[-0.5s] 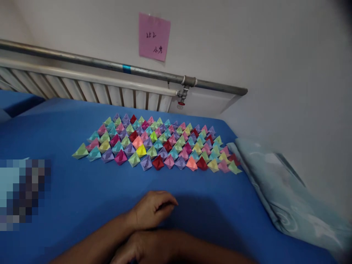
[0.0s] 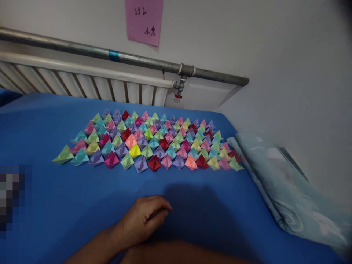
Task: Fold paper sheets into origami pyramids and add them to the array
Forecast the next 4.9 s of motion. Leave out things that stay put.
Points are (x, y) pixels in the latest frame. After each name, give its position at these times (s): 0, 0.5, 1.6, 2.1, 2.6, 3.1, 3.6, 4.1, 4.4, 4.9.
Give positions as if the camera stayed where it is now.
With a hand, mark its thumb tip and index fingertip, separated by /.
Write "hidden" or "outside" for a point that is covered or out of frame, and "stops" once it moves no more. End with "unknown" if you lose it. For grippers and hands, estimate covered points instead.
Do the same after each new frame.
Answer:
light blue paper sheet: outside outside hidden hidden outside (100, 231) (119, 253) (126, 243) (131, 256) (136, 245)

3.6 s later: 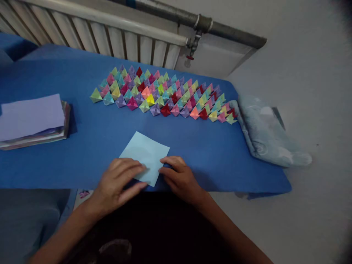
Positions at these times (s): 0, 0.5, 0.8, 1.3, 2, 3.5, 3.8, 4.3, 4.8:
light blue paper sheet: (144, 157) (146, 159) (151, 161) (154, 156) (155, 154) (156, 155) (157, 156) (158, 162) (151, 158)
left hand: (143, 180)/(146, 169) (131, 148)/(129, 137) (132, 168)/(136, 152) (138, 164)/(143, 155) (142, 153)/(138, 138) (126, 172)/(138, 162) (155, 170)/(156, 165) (158, 175)/(154, 166) (153, 170)/(158, 169)
right hand: (166, 171)/(157, 171) (166, 170)/(157, 167) (173, 170)/(164, 169) (173, 167)/(169, 158) (173, 159)/(169, 152) (172, 181)/(168, 168) (169, 152)/(168, 146) (170, 161)/(166, 151) (169, 162)/(166, 156)

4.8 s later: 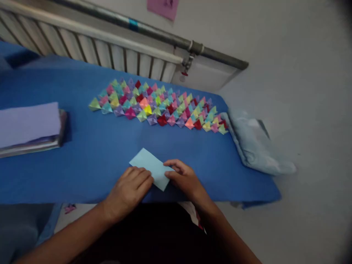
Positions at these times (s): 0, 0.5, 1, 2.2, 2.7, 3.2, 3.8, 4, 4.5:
light blue paper sheet: (151, 168) (155, 167) (154, 167) (154, 165) (154, 163) (156, 164) (165, 183) (159, 179) (160, 180)
left hand: (153, 181)/(157, 180) (150, 182)/(155, 181) (154, 181)/(158, 180) (158, 172)/(149, 175) (153, 175)/(160, 173) (161, 181)/(162, 175) (157, 176)/(154, 170) (147, 172)/(148, 166) (150, 179)/(155, 180)
right hand: (168, 173)/(165, 166) (176, 183)/(169, 178) (175, 182)/(168, 178) (173, 176)/(175, 181) (177, 178)/(171, 176) (173, 184)/(171, 177) (169, 168)/(167, 163) (161, 168)/(158, 161) (169, 185)/(164, 170)

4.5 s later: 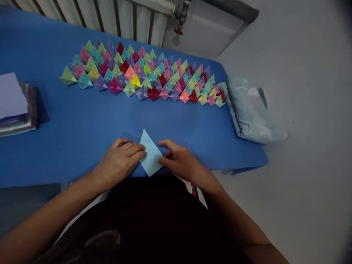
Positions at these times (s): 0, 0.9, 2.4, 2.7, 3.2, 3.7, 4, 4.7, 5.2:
light blue paper sheet: (150, 155) (151, 150) (148, 145) (148, 146) (148, 147) (162, 156) (163, 167) (168, 179) (171, 182)
left hand: (139, 155)/(146, 155) (143, 159)/(147, 158) (142, 154)/(157, 150) (143, 153)/(156, 146) (136, 154)/(137, 140) (154, 168)/(147, 161) (157, 175)/(152, 168) (157, 183)/(149, 180) (163, 175)/(157, 172)
right hand: (161, 159)/(154, 145) (167, 160)/(161, 158) (166, 154)/(161, 154) (162, 154)/(161, 154) (158, 156)/(160, 156) (169, 176)/(175, 174) (192, 175)/(188, 163) (173, 180)/(170, 146) (163, 175)/(160, 169)

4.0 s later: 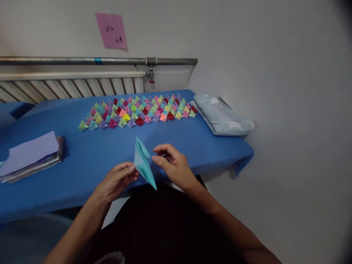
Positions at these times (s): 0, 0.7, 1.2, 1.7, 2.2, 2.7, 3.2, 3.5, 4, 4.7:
light blue paper sheet: (144, 163) (148, 171) (153, 175) (145, 184) (143, 178) (145, 174) (147, 173) (147, 171) (148, 170) (147, 180)
left hand: (136, 166)/(137, 168) (137, 173)/(136, 176) (143, 168)/(142, 171) (142, 167)/(138, 171) (139, 164)/(137, 169) (143, 162)/(139, 168) (146, 165)/(142, 171) (145, 171)/(138, 177) (145, 171)/(138, 177) (145, 181)/(134, 188)
right hand: (153, 157)/(153, 152) (150, 170)/(146, 148) (146, 171)/(144, 168) (146, 175)/(135, 172) (161, 164)/(157, 157) (145, 174)/(149, 167) (147, 175)/(148, 169) (148, 174)/(151, 170) (149, 173)/(152, 168) (145, 170)/(150, 174)

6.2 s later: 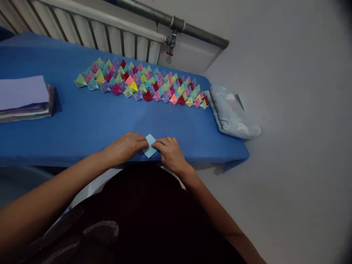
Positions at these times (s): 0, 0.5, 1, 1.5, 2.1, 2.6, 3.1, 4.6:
left hand: (141, 146)/(148, 150) (142, 151)/(145, 150) (143, 149)/(144, 147) (144, 149)/(145, 147) (145, 146)/(145, 146) (142, 143)/(141, 145) (141, 140)/(138, 143) (136, 145)/(148, 146)
right hand: (159, 147)/(150, 147) (153, 155)/(151, 148) (153, 154)/(152, 148) (155, 149)/(152, 148) (155, 146)/(154, 149) (157, 146)/(156, 147) (157, 141)/(158, 146) (160, 143)/(161, 141)

